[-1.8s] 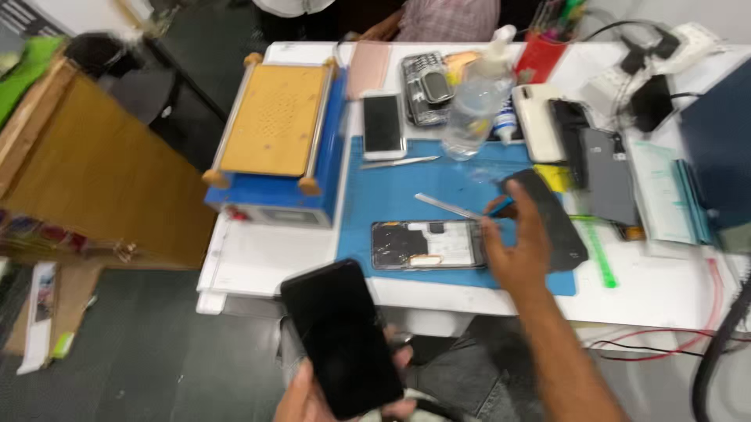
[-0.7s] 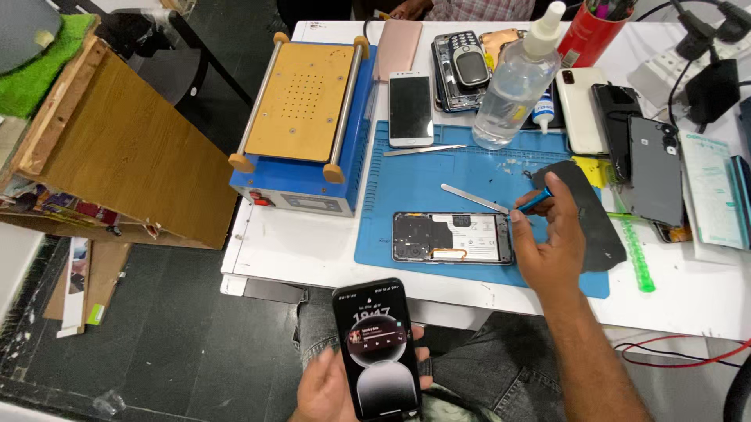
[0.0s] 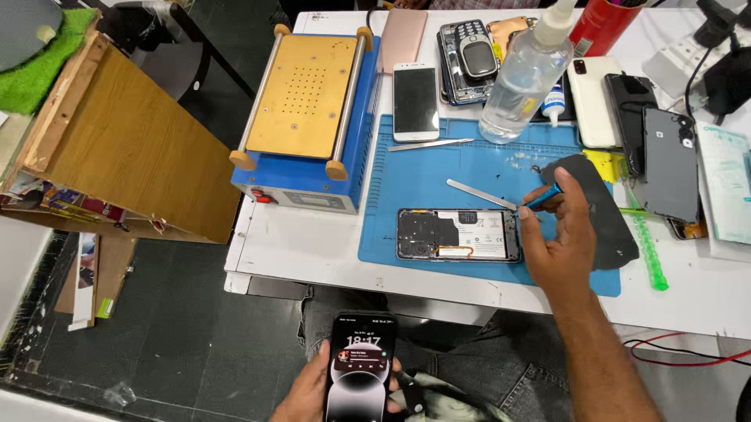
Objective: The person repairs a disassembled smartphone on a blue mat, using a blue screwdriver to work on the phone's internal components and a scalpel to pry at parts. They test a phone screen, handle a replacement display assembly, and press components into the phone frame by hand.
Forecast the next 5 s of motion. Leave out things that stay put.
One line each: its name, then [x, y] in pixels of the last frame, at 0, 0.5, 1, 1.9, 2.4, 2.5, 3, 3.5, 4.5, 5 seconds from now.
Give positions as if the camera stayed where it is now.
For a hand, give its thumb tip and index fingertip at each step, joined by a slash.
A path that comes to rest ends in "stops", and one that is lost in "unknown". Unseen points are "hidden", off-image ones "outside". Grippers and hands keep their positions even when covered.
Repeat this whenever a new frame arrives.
black smartphone: [359, 374] [422, 339] hidden hidden hidden hidden hidden hidden hidden hidden
blue screwdriver: [540, 198] [540, 194] [543, 198] [534, 181] [551, 190] [554, 190] [536, 193] [539, 194] [515, 211] [505, 203]
left hand: [326, 337]/[380, 333] [417, 361]/[412, 327] [448, 271]/[442, 240] [439, 352]/[451, 357] [473, 202]/[481, 188] [472, 210]/[478, 195] [473, 203]/[476, 198] [462, 198]/[467, 193] [449, 191]/[455, 185] [452, 192]/[456, 187]
right hand: [524, 212]/[558, 174] [522, 207]/[558, 168] [523, 206]/[552, 175] [519, 194]/[552, 152] [529, 206]/[601, 164] [531, 206]/[604, 163] [512, 208]/[575, 164] [514, 210]/[569, 171] [500, 223]/[531, 186] [503, 217]/[516, 183]

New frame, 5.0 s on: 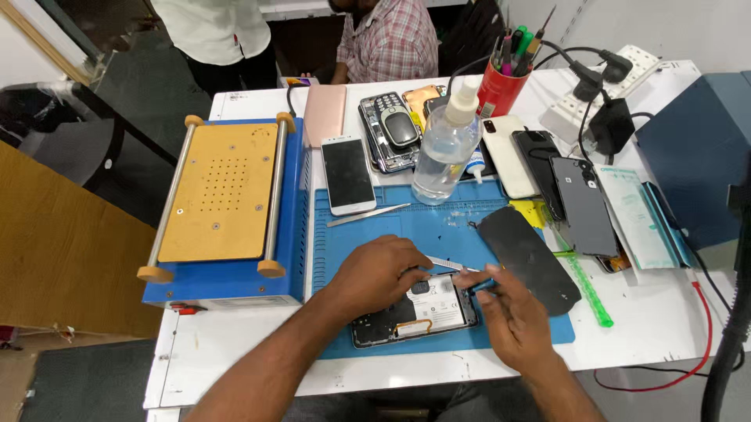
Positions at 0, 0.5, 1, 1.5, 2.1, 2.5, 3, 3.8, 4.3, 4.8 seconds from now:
blue screwdriver: [481, 285] [486, 283] [487, 279] [482, 280] [486, 273] [502, 274] [488, 282] [500, 279] [480, 284] [481, 277]
left hand: [424, 278]/[427, 270] [424, 280]/[427, 273] [426, 281]/[427, 273] [418, 258]/[423, 250] [422, 277]/[428, 266] [436, 305]/[439, 290] [437, 294]/[437, 288] [422, 285]/[427, 278] stops
right hand: [482, 297]/[489, 265] [481, 289]/[492, 260] [479, 288]/[492, 258] [478, 296]/[495, 263] [467, 291]/[502, 249] [486, 290]/[542, 242] [476, 298]/[517, 255] [487, 289]/[518, 254] [472, 291]/[472, 267] [466, 288]/[491, 253]

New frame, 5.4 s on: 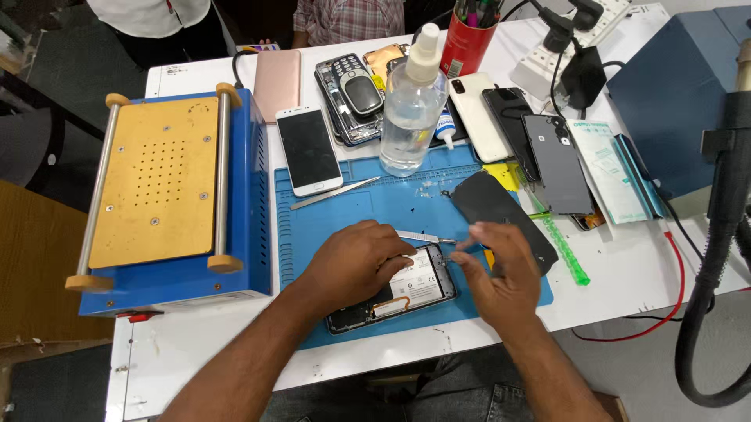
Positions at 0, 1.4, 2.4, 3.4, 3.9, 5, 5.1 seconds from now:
blue screwdriver: [466, 245] [464, 243] [476, 253] [488, 278] [483, 282] [472, 275] [470, 270]
left hand: [407, 265]/[411, 256] [404, 266]/[410, 256] [417, 274]/[416, 270] [406, 264]/[404, 256] [402, 260]/[402, 254] [397, 250]/[396, 247] [396, 251]/[396, 249]
right hand: [459, 255]/[475, 229] [456, 257]/[478, 223] [461, 269]/[503, 224] [475, 292]/[516, 249] [469, 294]/[502, 254] [472, 280]/[485, 251] [477, 284]/[480, 249]

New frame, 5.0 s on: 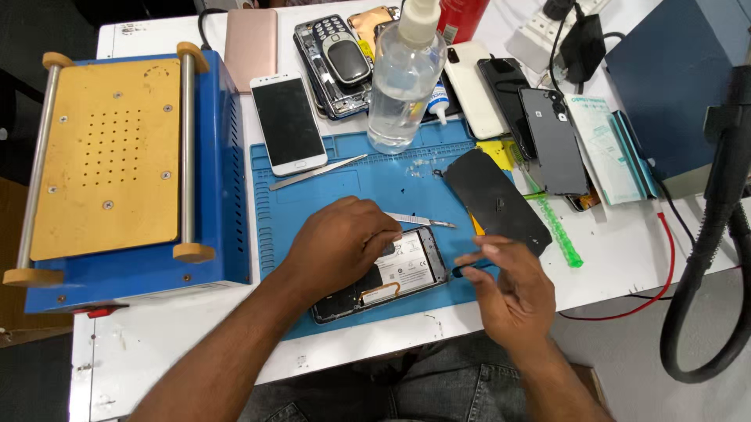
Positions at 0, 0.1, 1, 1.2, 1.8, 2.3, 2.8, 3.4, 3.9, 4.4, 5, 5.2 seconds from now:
blue screwdriver: [473, 266] [471, 260] [473, 262] [468, 256] [471, 270] [473, 262] [467, 223] [454, 230] [484, 232] [479, 244] [456, 242] [459, 240]
left hand: [393, 239]/[392, 236] [392, 240]/[392, 237] [396, 247]/[398, 241] [391, 246]/[396, 240] [392, 244]/[397, 240] [397, 253]/[398, 245] [404, 259]/[404, 250] [406, 263]/[406, 252] [397, 246]/[398, 236] [396, 244]/[398, 235] stops
right hand: [473, 270]/[488, 241] [478, 274]/[483, 239] [468, 269]/[482, 238] [462, 273]/[481, 232] [468, 277]/[473, 244] [450, 280]/[491, 231] [450, 239]/[505, 183] [434, 249]/[482, 197] [463, 246]/[511, 203] [461, 253]/[499, 216] [450, 256]/[450, 223] [457, 245]/[456, 219]

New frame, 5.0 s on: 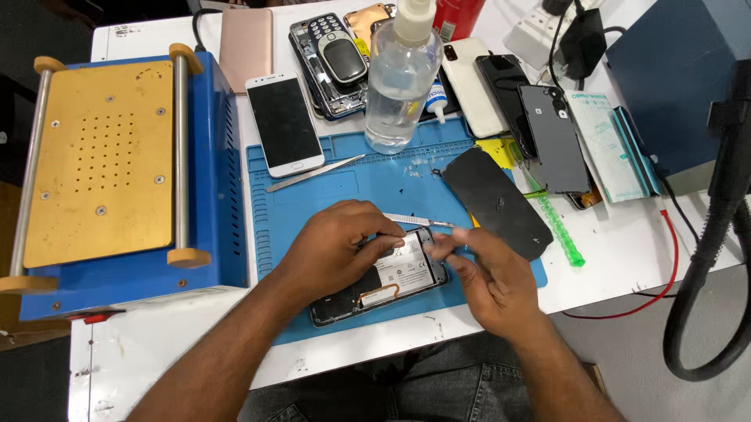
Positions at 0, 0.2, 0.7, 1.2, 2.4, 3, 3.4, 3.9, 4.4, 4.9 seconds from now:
blue screwdriver: [460, 247] [463, 246] [464, 246] [467, 242] [456, 240] [461, 222] [460, 222] [450, 225] [477, 228] [471, 245]
left hand: [396, 247]/[398, 237] [394, 248]/[397, 237] [394, 246]/[396, 237] [394, 246]/[396, 237] [394, 246]/[395, 237] [400, 256]/[401, 243] [400, 258]/[402, 247] [399, 252]/[401, 243] [399, 254]/[404, 242] [375, 205]/[378, 197]
right hand: [453, 261]/[454, 228] [461, 249]/[460, 224] [456, 247]/[463, 219] [465, 243]/[475, 216] [446, 266]/[468, 219] [448, 241]/[502, 186] [448, 241]/[500, 187] [434, 245]/[480, 190] [458, 247]/[510, 198] [455, 261]/[493, 222]

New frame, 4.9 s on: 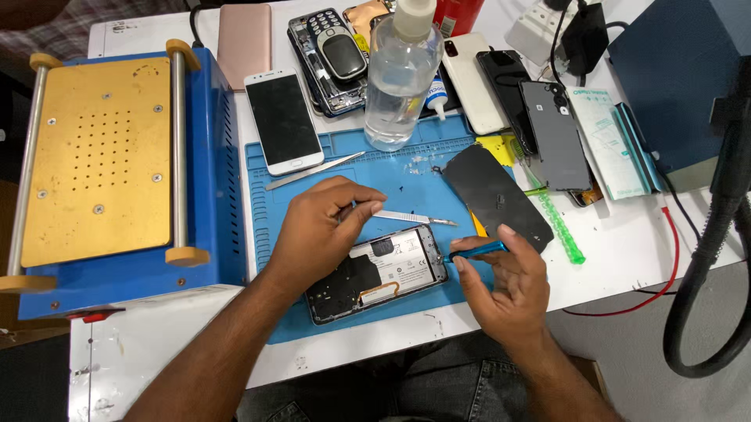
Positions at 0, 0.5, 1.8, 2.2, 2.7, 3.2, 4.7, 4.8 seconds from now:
blue screwdriver: [478, 251] [459, 258] [450, 242] [453, 246] [456, 242] [470, 221] [398, 234] [376, 241]
left hand: [379, 210]/[382, 202] [374, 203]/[377, 195] [347, 173]/[362, 166] [354, 178]/[367, 170] [369, 192]/[380, 184] [378, 207]/[389, 198] [333, 179]/[344, 173] [330, 180]/[340, 172]
right hand: [461, 267]/[501, 229] [448, 262]/[447, 228] [457, 256]/[458, 215] [454, 254]/[459, 218] [446, 261]/[471, 212] [451, 248]/[498, 182] [390, 260]/[413, 197] [369, 262]/[387, 207]

